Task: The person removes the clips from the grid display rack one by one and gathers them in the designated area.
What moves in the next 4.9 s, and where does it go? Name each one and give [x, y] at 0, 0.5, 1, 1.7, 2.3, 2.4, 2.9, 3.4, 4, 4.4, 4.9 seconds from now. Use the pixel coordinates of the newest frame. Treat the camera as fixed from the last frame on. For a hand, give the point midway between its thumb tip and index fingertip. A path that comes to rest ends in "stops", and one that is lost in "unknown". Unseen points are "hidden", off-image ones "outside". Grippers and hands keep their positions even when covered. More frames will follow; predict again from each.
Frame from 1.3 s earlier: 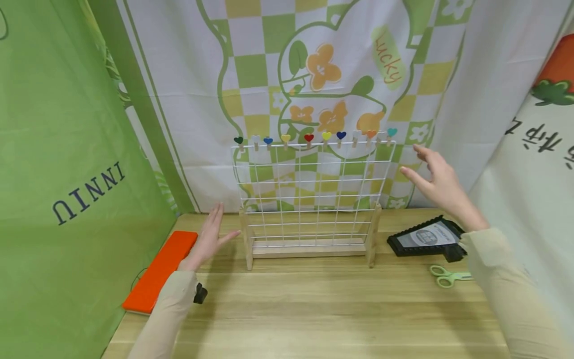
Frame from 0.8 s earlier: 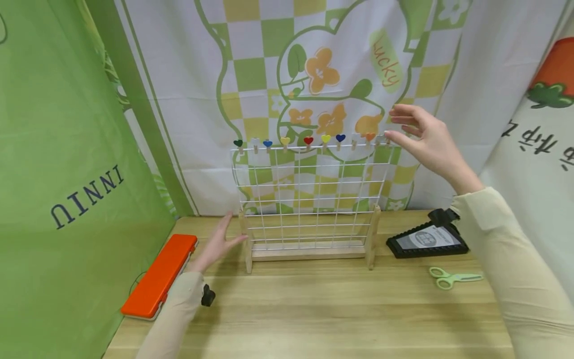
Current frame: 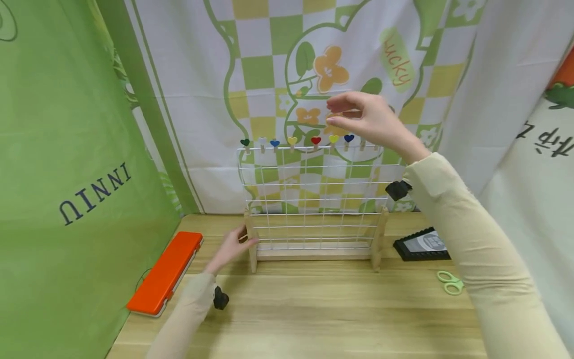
dark green heart clip: [245, 144] [245, 144] [245, 144] [244, 144] [245, 145] [244, 145] [248, 134] [267, 165] [273, 238] [274, 272] [273, 286]
right hand: [331, 114] [289, 127] [268, 135] [248, 144] [248, 144] [249, 143] [253, 132] [273, 165] [276, 235] [278, 268] [277, 280]

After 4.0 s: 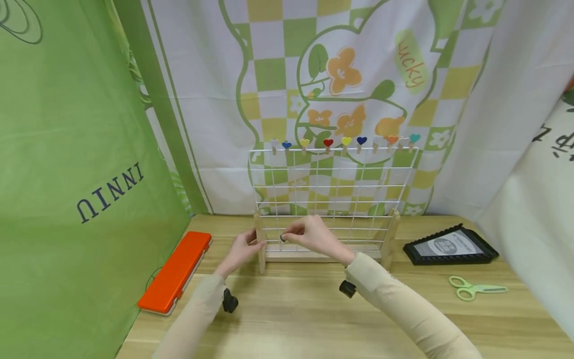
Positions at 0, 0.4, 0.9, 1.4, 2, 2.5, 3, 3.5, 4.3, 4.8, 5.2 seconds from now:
dark green heart clip: [283, 239] [284, 273] [282, 287] stops
white heart clip: [274, 145] [274, 145] [274, 145] [274, 145] [274, 145] [274, 145] [274, 145] [274, 145] [275, 141] [289, 189] [292, 241]
right hand: [287, 236] [288, 269] [286, 281] [287, 279] [289, 228] [284, 146] [276, 140] [276, 143] [279, 136] [291, 186] [295, 237]

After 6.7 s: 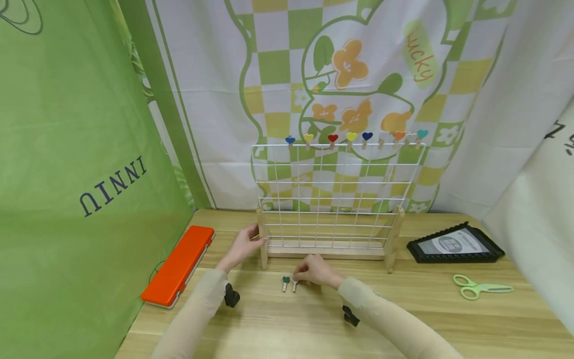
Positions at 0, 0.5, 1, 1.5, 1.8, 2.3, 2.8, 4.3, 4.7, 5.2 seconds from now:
blue heart clip: [291, 142] [291, 142] [291, 142] [290, 141] [289, 141] [290, 137] [300, 161] [304, 283] stops
right hand: [297, 276] [300, 233] [297, 145] [292, 139] [292, 141] [295, 133] [305, 158] [306, 276] [306, 275] [307, 258]

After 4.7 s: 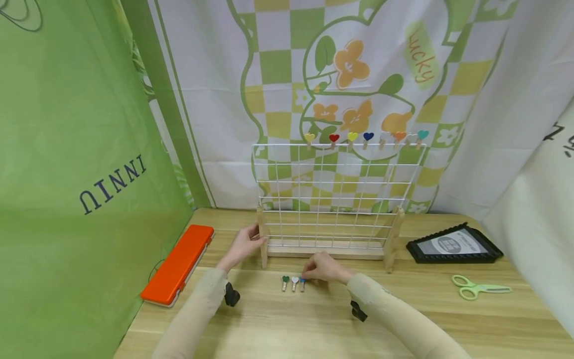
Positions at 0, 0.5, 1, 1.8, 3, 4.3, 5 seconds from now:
pale yellow heart clip: [309, 139] [309, 139] [309, 139] [310, 139] [315, 165] [313, 282] [313, 283]
right hand: [306, 275] [307, 258] [313, 176] [312, 139] [319, 165] [315, 275] [314, 275]

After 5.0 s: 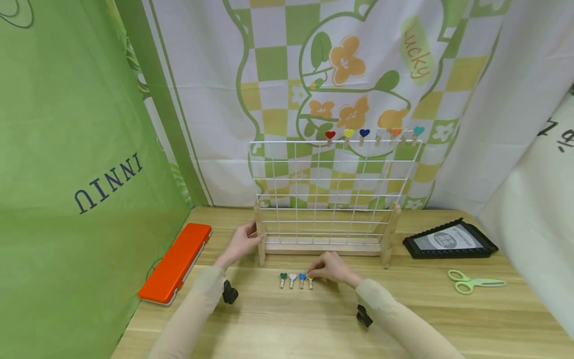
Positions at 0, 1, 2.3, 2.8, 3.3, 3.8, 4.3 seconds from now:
red heart clip: [330, 136] [330, 136] [330, 137] [332, 134] [331, 170] [321, 238] [320, 276]
right hand: [312, 272] [341, 145] [336, 134] [339, 130] [337, 169] [325, 234] [323, 270]

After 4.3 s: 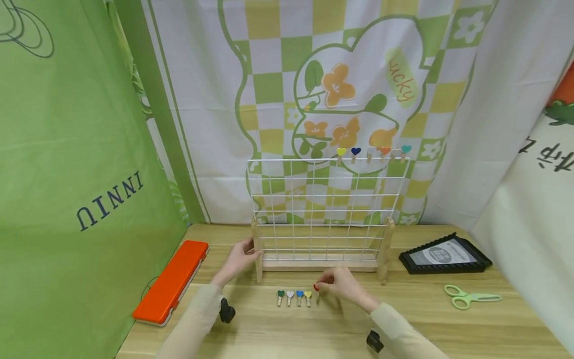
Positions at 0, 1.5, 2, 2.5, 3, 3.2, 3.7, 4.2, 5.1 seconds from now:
bright yellow heart clip: [341, 153] [341, 153] [341, 153] [341, 153] [341, 153] [340, 154] [342, 149] [340, 177] [331, 281]
right hand: [320, 284] [323, 274] [339, 194] [346, 147] [344, 152] [343, 153] [345, 147] [345, 174] [333, 274]

